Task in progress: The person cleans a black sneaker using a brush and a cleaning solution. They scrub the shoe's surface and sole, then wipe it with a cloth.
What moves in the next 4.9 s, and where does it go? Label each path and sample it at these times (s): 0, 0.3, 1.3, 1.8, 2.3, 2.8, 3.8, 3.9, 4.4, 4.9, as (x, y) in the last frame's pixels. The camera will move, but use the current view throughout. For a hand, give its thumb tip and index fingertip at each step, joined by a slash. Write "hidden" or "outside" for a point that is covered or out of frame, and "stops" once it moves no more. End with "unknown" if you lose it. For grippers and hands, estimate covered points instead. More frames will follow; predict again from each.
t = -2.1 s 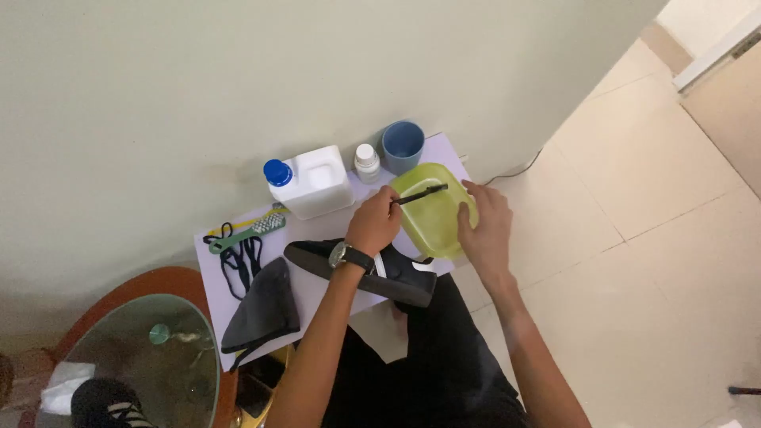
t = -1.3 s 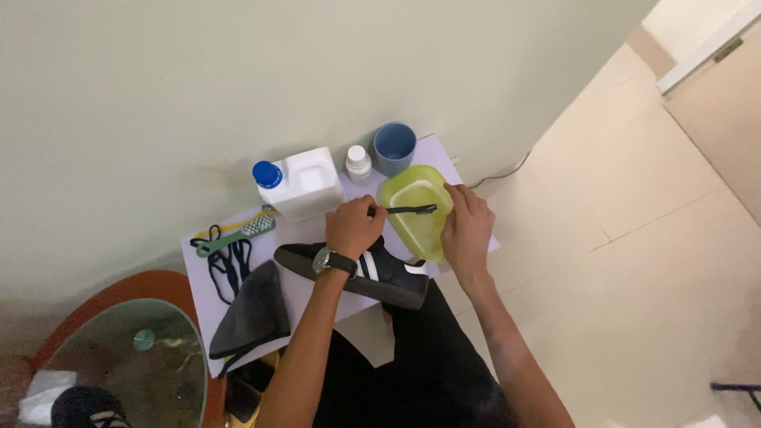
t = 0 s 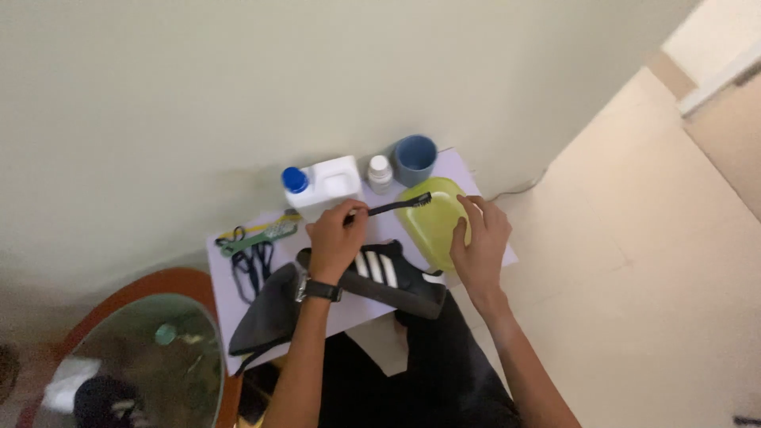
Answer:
black toothbrush: (390, 207) (278, 256) (243, 312) (249, 310) (241, 312) (282, 306) (281, 306) (248, 313) (280, 306) (291, 300)
unlaced black sneaker with white stripes: (380, 278) (371, 276) (355, 280) stops
left hand: (361, 207)/(369, 213) (234, 271)/(257, 271) (212, 307)/(219, 333) (227, 303)/(225, 317) (212, 304)/(212, 326) (259, 302)/(250, 304) (258, 299)/(251, 303) (214, 307)/(215, 315) (257, 305)/(249, 306) (270, 291)/(275, 300)
right hand: (463, 219)/(456, 197) (328, 299)/(317, 236) (320, 321)/(276, 295) (314, 316)/(275, 296) stops

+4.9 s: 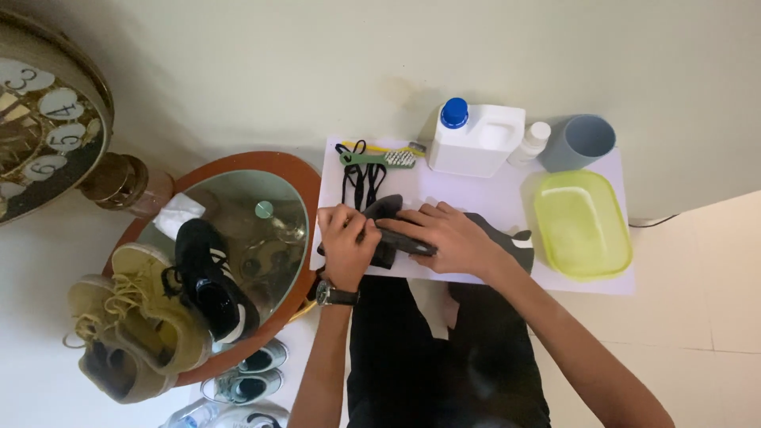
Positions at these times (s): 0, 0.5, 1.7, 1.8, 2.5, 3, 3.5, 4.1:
black toothbrush: (385, 233) (376, 231) (376, 233) (343, 228) (386, 234) (359, 234) (347, 234) (393, 244)
left hand: (370, 217)/(371, 226) (361, 216)/(354, 220) (362, 217)/(354, 217) (315, 210)/(314, 231) (363, 208)/(364, 221) (336, 218)/(336, 227) (324, 218)/(322, 236) (373, 223)/(376, 236)

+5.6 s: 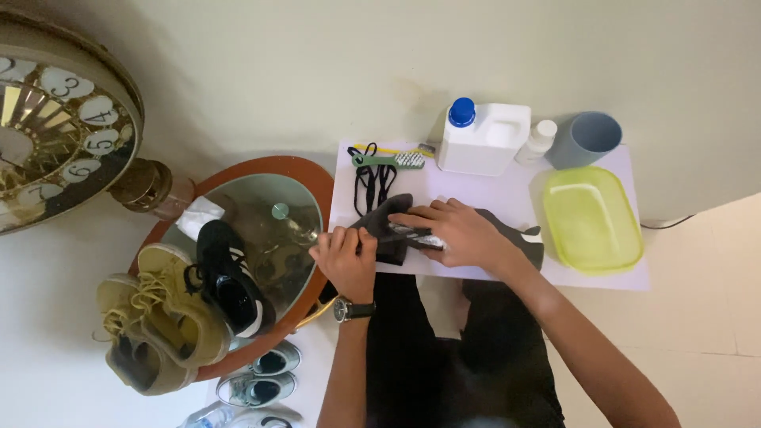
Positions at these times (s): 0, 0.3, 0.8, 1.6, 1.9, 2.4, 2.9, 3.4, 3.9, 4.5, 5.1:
black toothbrush: (388, 239) (372, 237) (385, 235) (393, 233) (374, 232) (394, 236) (381, 222) (365, 220) (367, 220) (365, 223) (379, 229)
left hand: (357, 228)/(360, 253) (342, 225)/(345, 246) (354, 226)/(357, 244) (379, 224)/(369, 237) (344, 225)/(348, 245) (370, 226)/(371, 244) (356, 206)/(355, 226) (344, 202)/(336, 226) (339, 201)/(343, 220) (341, 201)/(332, 230) (353, 203)/(349, 233)

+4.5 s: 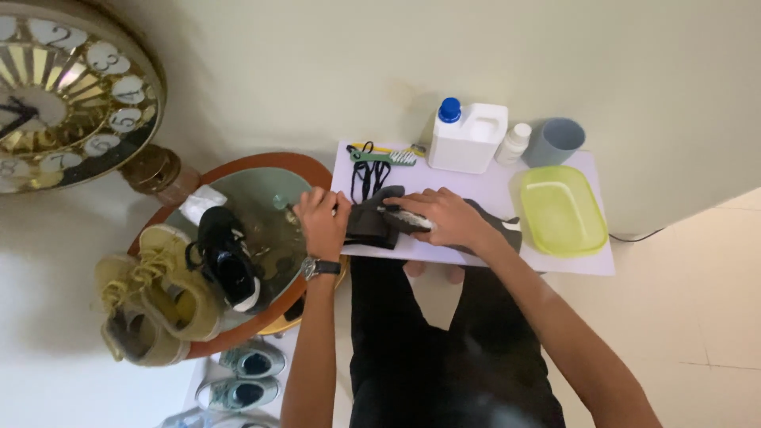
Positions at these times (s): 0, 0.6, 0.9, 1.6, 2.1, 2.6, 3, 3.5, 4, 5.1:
black toothbrush: (361, 208) (375, 209) (382, 207) (371, 211) (365, 212) (355, 214) (368, 214) (355, 202) (352, 199) (394, 207)
left hand: (341, 187)/(331, 213) (353, 184)/(348, 211) (369, 183)/(357, 206) (361, 205)/(347, 223) (355, 206)/(343, 228) (343, 207)/(336, 228) (357, 210)/(349, 229) (336, 185)/(335, 206) (333, 181)/(330, 202) (386, 185)/(376, 199)

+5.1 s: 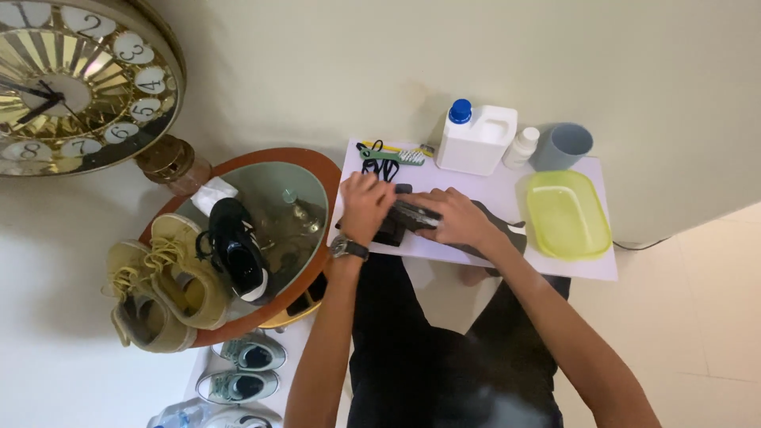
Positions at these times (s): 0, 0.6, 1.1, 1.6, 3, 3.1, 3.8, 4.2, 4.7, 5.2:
black toothbrush: (402, 206) (401, 206) (396, 203) (375, 197) (411, 208) (402, 202) (411, 207) (411, 209) (398, 204) (376, 201)
left hand: (395, 184)/(385, 196) (396, 185)/(385, 198) (388, 183)/(380, 195) (364, 181)/(358, 190) (402, 179)/(386, 206) (398, 183)/(383, 201) (402, 183)/(393, 203) (401, 182)/(393, 202) (388, 187)/(381, 201) (359, 185)/(353, 211)
right hand: (415, 234)/(401, 198) (414, 236)/(399, 198) (414, 234)/(398, 197) (415, 234)/(399, 197) (418, 233)/(404, 199) (417, 234)/(401, 198) (417, 234)/(403, 199) (418, 234)/(404, 200) (418, 234)/(401, 196) (420, 233)/(408, 177)

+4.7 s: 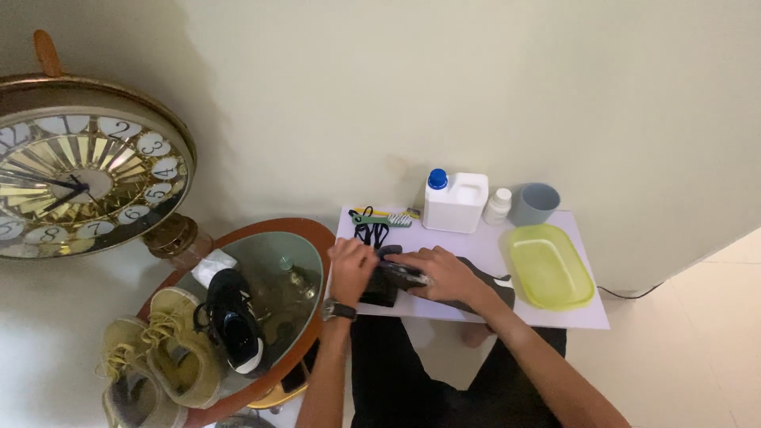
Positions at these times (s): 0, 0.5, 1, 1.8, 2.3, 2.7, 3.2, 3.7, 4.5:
black toothbrush: (386, 264) (366, 263) (363, 264) (362, 263) (361, 262) (355, 253) (346, 251) (344, 246) (346, 238)
dark grey cloth: (379, 288) (379, 288) (379, 288) (379, 288) (379, 288) (379, 288) (350, 287) (347, 286) (348, 274)
left hand: (376, 249)/(370, 263) (349, 249)/(344, 273) (342, 248)/(338, 274) (344, 247)/(341, 275) (343, 247)/(342, 274) (333, 244)/(337, 269) (325, 243)/(332, 272) (324, 241)/(332, 269) (331, 246)/(342, 240)
right hand: (406, 292)/(388, 257) (409, 291)/(394, 239) (412, 283)/(403, 234) (414, 292)/(411, 237) (429, 274)/(429, 226) (389, 320)/(388, 292) (372, 288)/(357, 267) (358, 293)/(351, 277) (342, 297)/(334, 249)

